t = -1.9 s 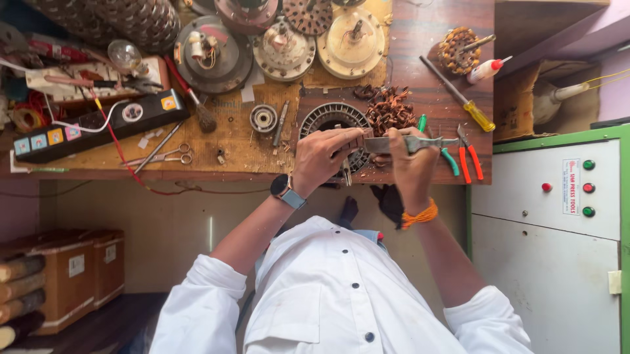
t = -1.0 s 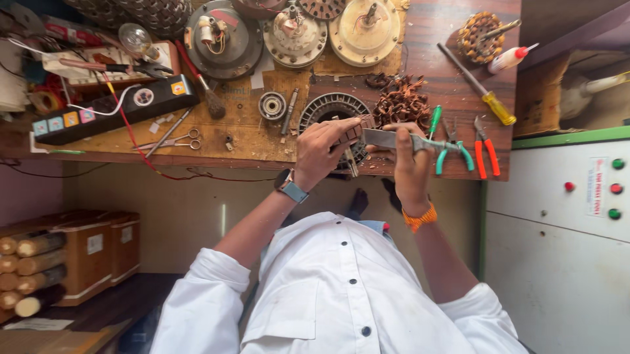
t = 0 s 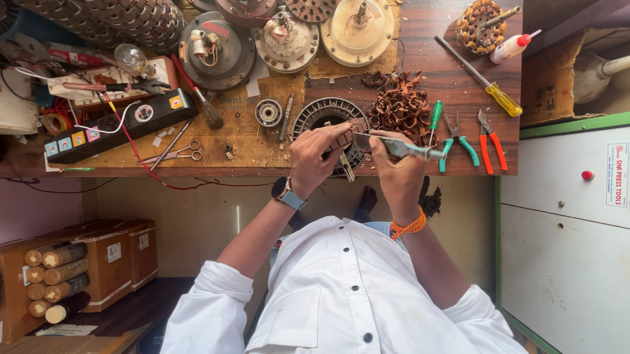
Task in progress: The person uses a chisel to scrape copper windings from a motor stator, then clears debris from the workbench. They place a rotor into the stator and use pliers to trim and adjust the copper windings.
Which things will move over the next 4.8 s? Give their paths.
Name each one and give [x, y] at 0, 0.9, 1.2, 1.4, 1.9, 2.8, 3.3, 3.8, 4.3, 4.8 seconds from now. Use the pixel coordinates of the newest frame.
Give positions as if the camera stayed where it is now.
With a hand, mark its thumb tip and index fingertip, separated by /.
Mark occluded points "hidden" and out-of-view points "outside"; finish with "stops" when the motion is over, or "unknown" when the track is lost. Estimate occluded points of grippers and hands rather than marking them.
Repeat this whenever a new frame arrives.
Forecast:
flat grey metal chisel: [396, 147] [384, 144] [391, 129] [392, 133] [395, 123] [414, 138] [393, 127] [373, 133] [408, 115] [420, 133]
left hand: [347, 143]/[350, 125] [347, 140]/[350, 122] [348, 140]/[350, 123] [349, 139]/[351, 121] [347, 139]/[349, 123] [346, 138]/[345, 122] [346, 136]/[343, 121] [343, 139]/[347, 122] [358, 136]/[357, 115] [329, 146]/[328, 128]
right hand: [372, 141]/[373, 135] [366, 132]/[367, 130] [365, 131]/[365, 127] [370, 126]/[371, 119] [368, 125]/[368, 124] [406, 130]/[400, 125] [371, 125]/[369, 120] [358, 126]/[362, 127] [386, 110]/[383, 105] [403, 122]/[397, 122]

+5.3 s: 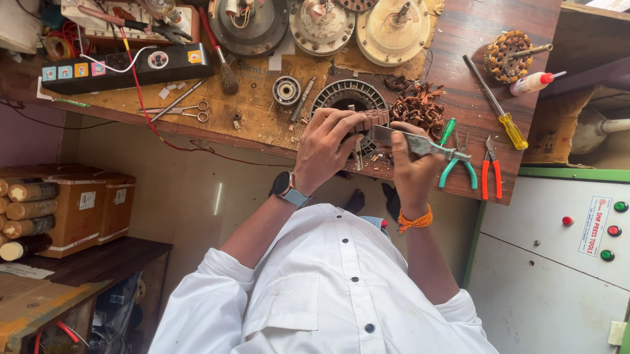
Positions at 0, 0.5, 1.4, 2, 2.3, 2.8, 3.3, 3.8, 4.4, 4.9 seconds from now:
flat grey metal chisel: [417, 144] [416, 145] [398, 150] [419, 136] [418, 135] [421, 145] [386, 150] [402, 140] [425, 135] [427, 141]
left hand: [360, 137]/[363, 115] [366, 130]/[373, 112] [357, 133]/[370, 116] [355, 137]/[371, 116] [354, 132]/[366, 112] [355, 131]/[359, 114] [357, 129]/[363, 112] [363, 127]/[374, 109] [336, 133]/[340, 117] [336, 136]/[336, 108]
right hand: [399, 133]/[398, 124] [391, 130]/[393, 123] [385, 134]/[387, 128] [384, 133]/[385, 127] [394, 126]/[391, 121] [401, 132]/[398, 127] [378, 128]/[382, 120] [382, 125]/[389, 120] [413, 126]/[406, 121] [410, 132]/[403, 129]

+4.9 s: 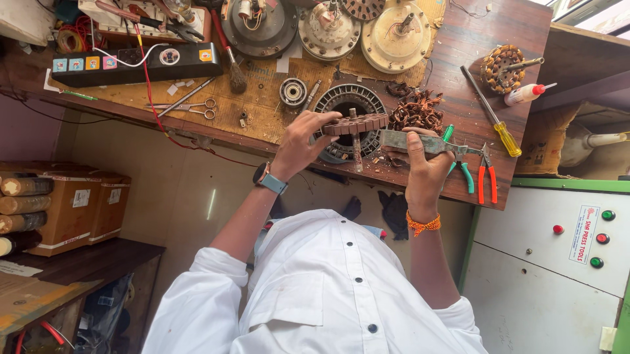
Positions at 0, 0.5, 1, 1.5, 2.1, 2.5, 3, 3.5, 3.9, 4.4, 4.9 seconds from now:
brown slotted stator core with shaft: [355, 124] [354, 123] [355, 120] [356, 125] [360, 124] [361, 124] [361, 123] [368, 121] [365, 122] [370, 126] [373, 128]
flat grey metal chisel: [427, 144] [435, 148] [440, 152] [436, 159] [406, 156] [403, 160] [400, 146] [419, 140] [418, 143] [418, 150] [424, 152]
left hand: [340, 138]/[341, 111] [343, 141]/[345, 114] [341, 131]/[340, 117] [342, 145]/[341, 120] [362, 136]/[362, 119] [361, 137]/[361, 119] [358, 134]/[359, 117] [366, 134]/[372, 115] [369, 134]/[374, 115] [363, 139]/[371, 121] [367, 142]/[374, 123]
right hand: [411, 135]/[404, 132] [422, 138]/[415, 135] [428, 142]/[422, 138] [423, 149]/[418, 146] [386, 142]/[392, 135] [383, 145]/[389, 138] [382, 136]/[385, 129] [394, 133]/[393, 125] [391, 135]/[393, 125] [396, 135]/[400, 132] [391, 143]/[395, 136]

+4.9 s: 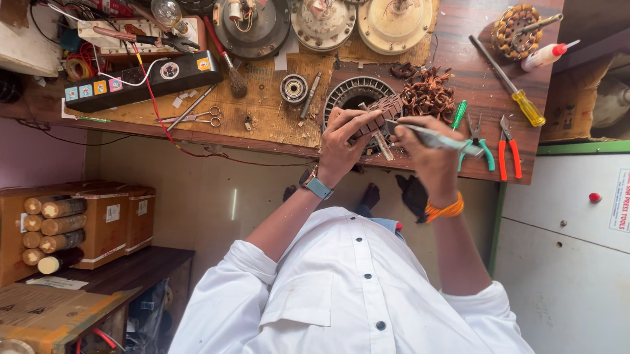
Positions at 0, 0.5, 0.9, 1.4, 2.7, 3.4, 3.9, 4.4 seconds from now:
brown slotted stator core with shaft: [375, 118] [373, 113] [367, 110] [361, 113] [364, 112] [364, 113] [365, 110] [361, 108]
flat grey metal chisel: [431, 137] [422, 141] [391, 126] [419, 134] [382, 115] [386, 102] [422, 155] [420, 170]
left hand: [371, 132]/[376, 112] [373, 123]/[378, 105] [368, 115]/[375, 98] [368, 162]/[375, 149] [362, 121]/[367, 101] [362, 121]/[368, 103] [372, 134]/[378, 111] [388, 168]/[400, 157]
right hand: [396, 131]/[399, 123] [389, 124]/[394, 123] [377, 108]/[387, 116] [390, 146]/[389, 138] [386, 136]/[392, 108] [390, 128]/[391, 102] [427, 163]/[421, 153] [432, 177]/[422, 161]

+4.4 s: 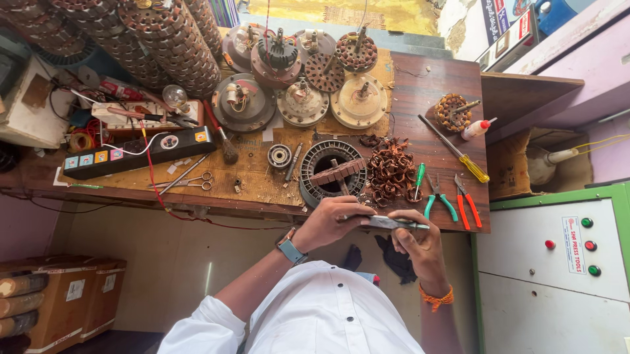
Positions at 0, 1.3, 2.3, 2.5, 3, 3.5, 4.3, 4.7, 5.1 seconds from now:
brown slotted stator core with shaft: [338, 172] [341, 175] [344, 176] [344, 175] [347, 177] [350, 174] [345, 178] [337, 179] [337, 179]
flat grey metal chisel: [392, 223] [378, 197] [372, 187] [373, 184] [365, 178] [381, 175] [418, 186] [456, 208] [461, 216]
left hand: [365, 223]/[374, 212] [342, 188]/[342, 168] [347, 180]/[353, 165] [347, 183]/[354, 166] [349, 183]/[360, 166] [359, 184]/[362, 165] [353, 186]/[360, 168] [369, 266]/[360, 253] outside
right hand: [403, 228]/[393, 215] [363, 191]/[364, 181] [367, 177]/[367, 171] [368, 179]/[370, 173] [373, 174]/[377, 170] [380, 174]/[382, 171] [421, 178]/[415, 173] [448, 203]/[445, 198] [462, 215]/[459, 210]

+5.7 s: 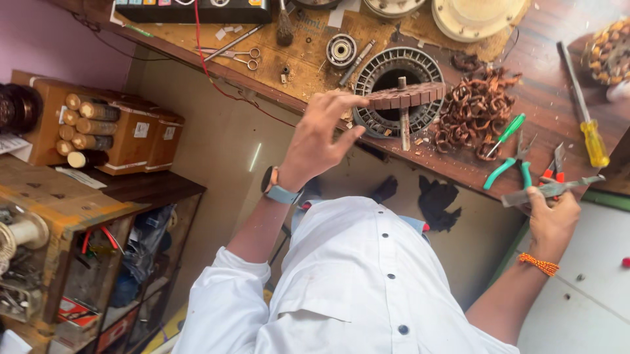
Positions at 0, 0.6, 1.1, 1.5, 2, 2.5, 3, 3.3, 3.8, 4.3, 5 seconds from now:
brown slotted stator core with shaft: [404, 97] [400, 89] [335, 62] [288, 106] [305, 67] [305, 69] [299, 64] stops
flat grey metal chisel: [549, 191] [542, 147] [556, 137] stops
teal-handled pliers: [516, 162] [516, 162] [516, 162] [516, 162] [516, 162] [516, 162] [518, 163] [544, 164] [560, 168] stops
small green screwdriver: [508, 133] [508, 133] [508, 133] [508, 133] [508, 133] [508, 133] [508, 133] [508, 133] [513, 128] [570, 121] [563, 124]
left hand: [360, 130]/[362, 103] [396, 93]/[394, 73] [298, 62]/[295, 56] [260, 106]/[270, 107] [283, 67]/[289, 69] [280, 68]/[288, 67] [263, 61]/[266, 70] [269, 63]/[264, 70] [386, 172]/[386, 164] [428, 126]/[427, 119] [476, 86]/[469, 63]
right hand: [532, 190]/[543, 181] [541, 139]/[548, 132] [578, 147]/[578, 133] [582, 133]/[579, 126] [564, 210]/[562, 203] [516, 225]/[514, 217] [505, 165]/[513, 157] [508, 166]/[521, 150] [497, 120]/[518, 106] [557, 127]/[565, 114] [515, 125]/[518, 119]

